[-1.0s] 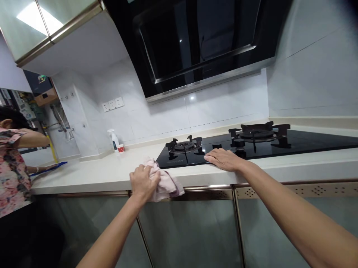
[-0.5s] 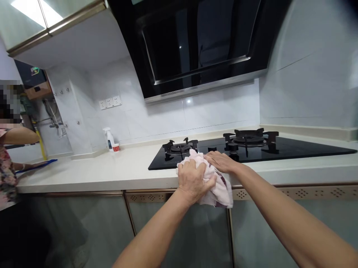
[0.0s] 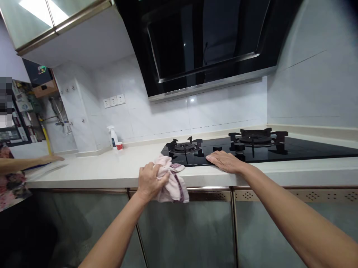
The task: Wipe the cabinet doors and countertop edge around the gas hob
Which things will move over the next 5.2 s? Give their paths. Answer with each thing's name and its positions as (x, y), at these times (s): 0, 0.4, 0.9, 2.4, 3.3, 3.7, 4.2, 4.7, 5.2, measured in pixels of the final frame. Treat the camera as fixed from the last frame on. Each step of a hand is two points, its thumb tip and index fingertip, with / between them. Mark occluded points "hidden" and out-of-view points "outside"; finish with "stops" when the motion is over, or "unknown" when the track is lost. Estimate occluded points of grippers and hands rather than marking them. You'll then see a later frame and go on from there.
pale pink cloth with purple stripe: (170, 182) (142, 181) (151, 181) (218, 190) (183, 186) (200, 183) (292, 177) (264, 180) (197, 184)
left hand: (167, 173)/(161, 168) (135, 170)/(131, 171) (144, 171)/(138, 171) (222, 182)/(214, 161) (163, 162)/(164, 161) (165, 164)/(164, 164) stops
right hand: (207, 157)/(206, 162) (206, 158)/(205, 162) (206, 159)/(204, 162) (196, 162)/(191, 156) (165, 178)/(165, 166) (184, 169)/(183, 162) (268, 151)/(276, 149) (242, 158)/(244, 153) (177, 172)/(178, 165)

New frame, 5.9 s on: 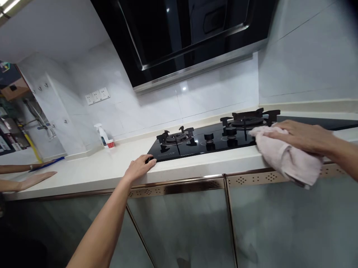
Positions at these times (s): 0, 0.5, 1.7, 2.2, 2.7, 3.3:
pale pink cloth with purple stripe: (288, 156) (294, 157) (228, 168) (259, 162) (290, 155) (213, 171)
right hand: (265, 131)/(270, 128) (271, 131)/(278, 129) (206, 152)/(206, 144) unknown

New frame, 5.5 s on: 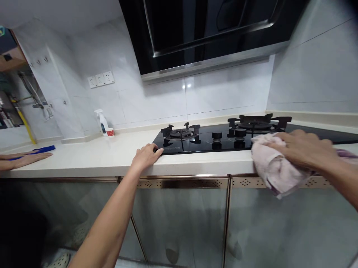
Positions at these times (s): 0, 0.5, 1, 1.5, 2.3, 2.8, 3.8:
pale pink cloth with purple stripe: hidden (202, 170) (200, 170) (163, 171) (148, 178) (184, 176) (145, 171)
left hand: (162, 149)/(158, 150) (157, 148)/(155, 153) (137, 153)/(134, 155) (135, 146)/(138, 147) (132, 144)/(135, 150) unknown

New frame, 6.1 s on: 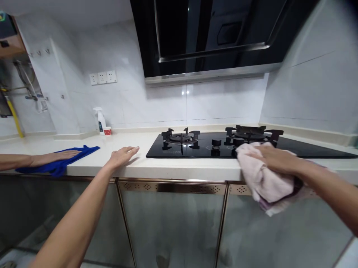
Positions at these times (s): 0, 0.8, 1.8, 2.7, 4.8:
pale pink cloth with purple stripe: hidden (146, 176) (147, 173) hidden (138, 164)
left hand: (138, 148)/(136, 150) (137, 148)/(137, 149) (165, 154)/(164, 149) unknown

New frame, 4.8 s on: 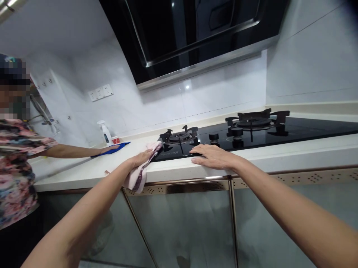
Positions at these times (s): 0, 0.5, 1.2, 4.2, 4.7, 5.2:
pale pink cloth with purple stripe: (139, 170) (152, 174) (185, 166) hidden (306, 190) outside
left hand: (155, 151)/(154, 150) (170, 157)/(172, 152) (176, 154)/(177, 147) (156, 156)/(154, 155) (154, 154)/(152, 154) (158, 155)/(153, 154)
right hand: (192, 161)/(188, 154) (191, 158)/(189, 153) (194, 149)/(188, 146) unknown

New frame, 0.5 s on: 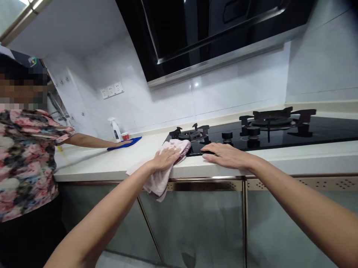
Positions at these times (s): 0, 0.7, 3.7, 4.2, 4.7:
pale pink cloth with purple stripe: (162, 170) (196, 164) hidden (331, 196) outside
left hand: (181, 153)/(182, 149) (187, 151)/(188, 144) (166, 152)/(163, 152) (164, 150)/(161, 150) (168, 152)/(162, 150)
right hand: (203, 156)/(200, 151) (206, 146)/(200, 143) unknown

